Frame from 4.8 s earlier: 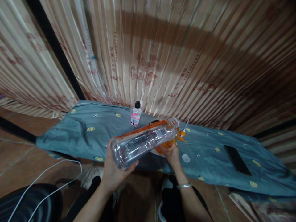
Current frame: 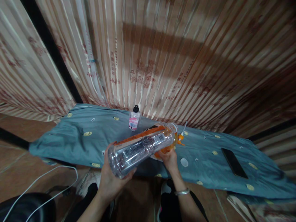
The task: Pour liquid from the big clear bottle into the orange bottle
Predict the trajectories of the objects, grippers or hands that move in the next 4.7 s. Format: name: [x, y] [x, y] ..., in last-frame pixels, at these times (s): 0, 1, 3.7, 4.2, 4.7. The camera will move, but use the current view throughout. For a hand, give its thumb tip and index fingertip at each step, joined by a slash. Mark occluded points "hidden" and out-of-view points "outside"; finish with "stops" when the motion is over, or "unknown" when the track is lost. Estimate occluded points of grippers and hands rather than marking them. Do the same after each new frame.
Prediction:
right hand: [157, 148]/[162, 145] [156, 147]/[162, 144] [174, 143]/[173, 150] [160, 156]/[164, 142] [155, 149]/[162, 145]

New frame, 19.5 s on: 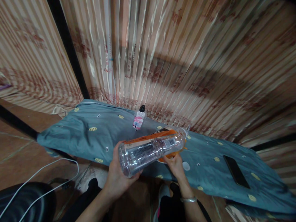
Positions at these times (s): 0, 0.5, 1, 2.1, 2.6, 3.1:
left hand: [134, 150]/[123, 141] [135, 154]/[123, 141] [137, 175]/[123, 143] [142, 166]/[123, 141] stops

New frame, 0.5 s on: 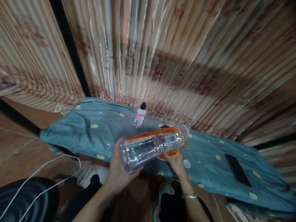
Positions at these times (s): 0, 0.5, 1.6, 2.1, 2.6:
left hand: [136, 151]/[124, 138] [137, 171]/[124, 139] [143, 162]/[124, 138] stops

